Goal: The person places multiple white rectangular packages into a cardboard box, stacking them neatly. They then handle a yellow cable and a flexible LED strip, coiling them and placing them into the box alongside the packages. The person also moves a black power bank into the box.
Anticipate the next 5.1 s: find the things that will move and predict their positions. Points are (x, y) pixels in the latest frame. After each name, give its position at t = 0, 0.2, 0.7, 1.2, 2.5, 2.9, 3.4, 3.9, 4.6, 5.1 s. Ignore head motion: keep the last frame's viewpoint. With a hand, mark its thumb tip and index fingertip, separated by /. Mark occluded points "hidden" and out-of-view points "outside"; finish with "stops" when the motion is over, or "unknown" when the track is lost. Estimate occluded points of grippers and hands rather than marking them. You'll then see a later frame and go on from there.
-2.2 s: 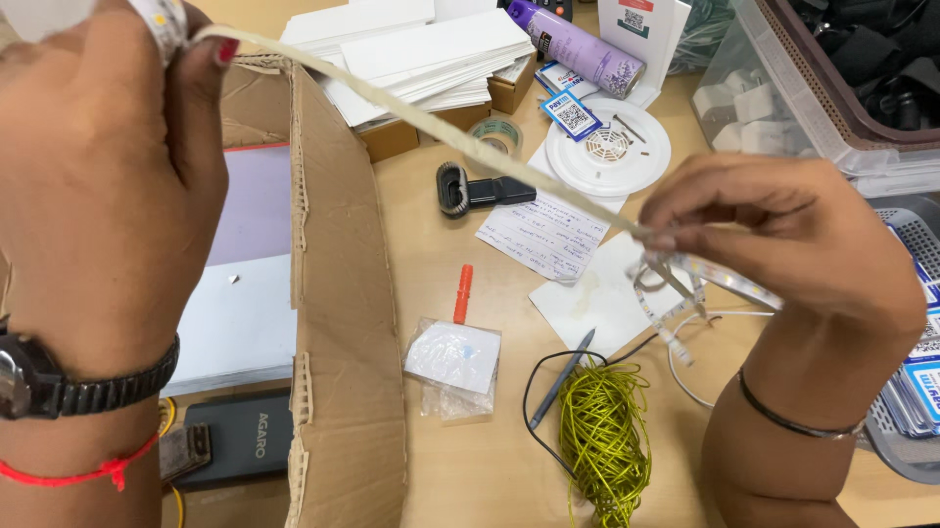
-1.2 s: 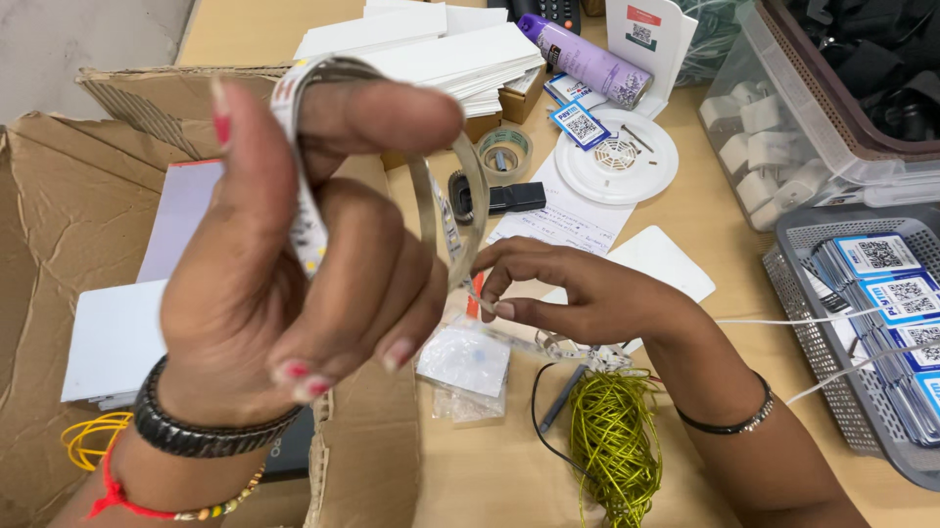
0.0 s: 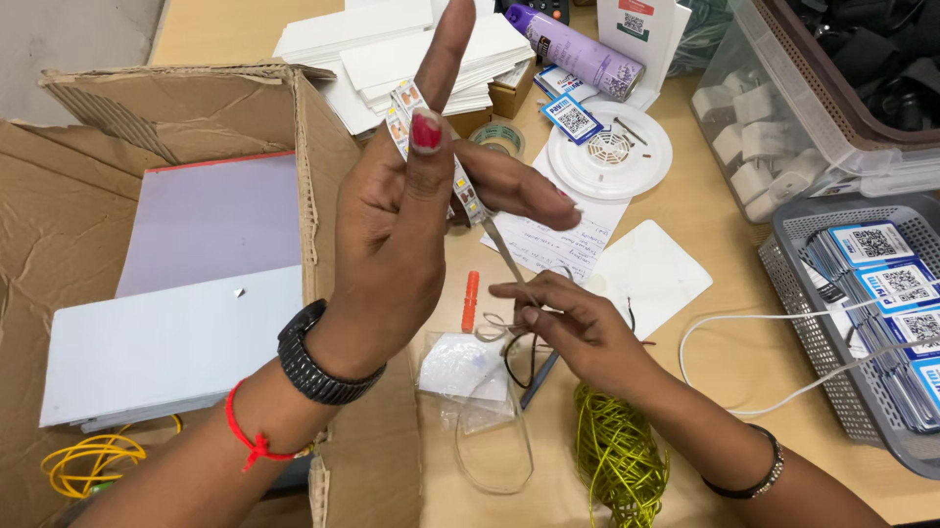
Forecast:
white flexible LED strip: (458, 183) (496, 169) (523, 204) (532, 211) (445, 124) (487, 168) (538, 250) (506, 224) (528, 213) (522, 240)
left hand: (422, 128)/(446, 28) (534, 204)/(513, 101) (558, 278)/(567, 235) (550, 279)/(565, 254) (480, 161)/(452, 177) (511, 215)/(481, 211) (537, 286)/(516, 282) (525, 226)/(518, 274) (536, 219)/(523, 282) (537, 253)/(540, 314)
right hand: (527, 319)/(499, 293) (556, 304)/(548, 288) (575, 324)/(556, 331) (616, 293)/(596, 307) (582, 269)/(605, 206) (617, 214)/(637, 180) (686, 302)/(673, 341) (689, 227)/(682, 179) (587, 217)/(592, 177) (682, 218)/(675, 218)

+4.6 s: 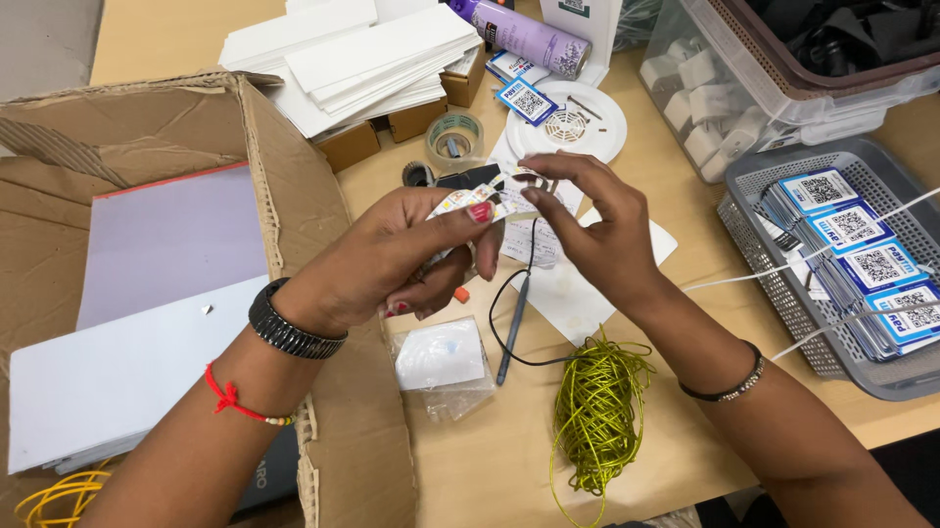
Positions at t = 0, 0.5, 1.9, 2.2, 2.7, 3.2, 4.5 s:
white flexible LED strip: (473, 199) (473, 228) (485, 238) (448, 227) (424, 216) (421, 210) (531, 229)
left hand: (477, 205)/(474, 269) (479, 237)/(494, 298) (478, 256)/(567, 288) (411, 180)/(511, 98) (384, 138)/(492, 84) (382, 113)/(466, 62) (547, 306)/(535, 273)
right hand: (535, 197)/(533, 157) (628, 188)/(622, 189) (580, 318)/(591, 339) (552, 329)/(569, 352) (552, 272)/(527, 254) (550, 298)/(580, 268) (676, 363)/(601, 386)

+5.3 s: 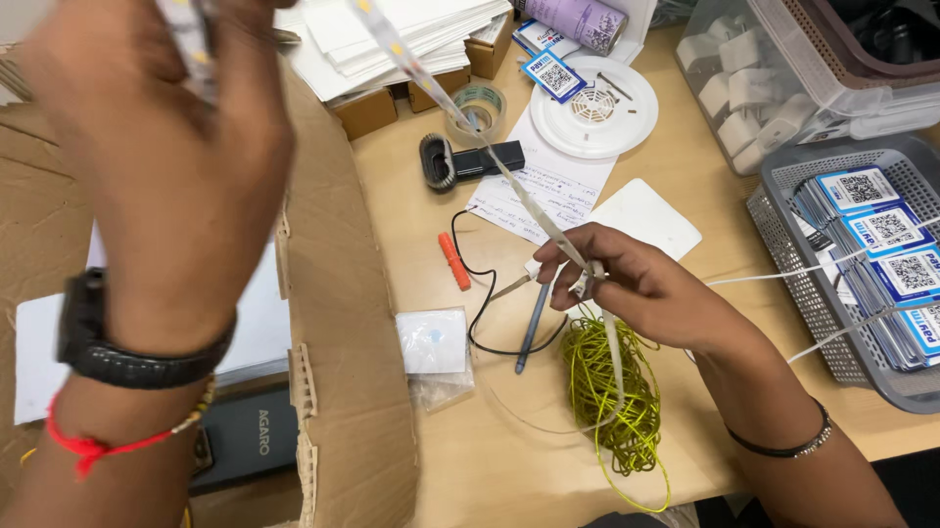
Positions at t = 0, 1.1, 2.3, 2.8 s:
white flexible LED strip: (463, 120) (457, 172) (458, 162) (459, 197)
left hand: (234, 39)/(238, 66) (55, 133)/(58, 158) (461, 212)/(425, 193) (461, 235)/(435, 227)
right hand: (592, 288)/(544, 256) (590, 243)/(586, 255) (632, 149)/(643, 133) (635, 246)/(636, 213)

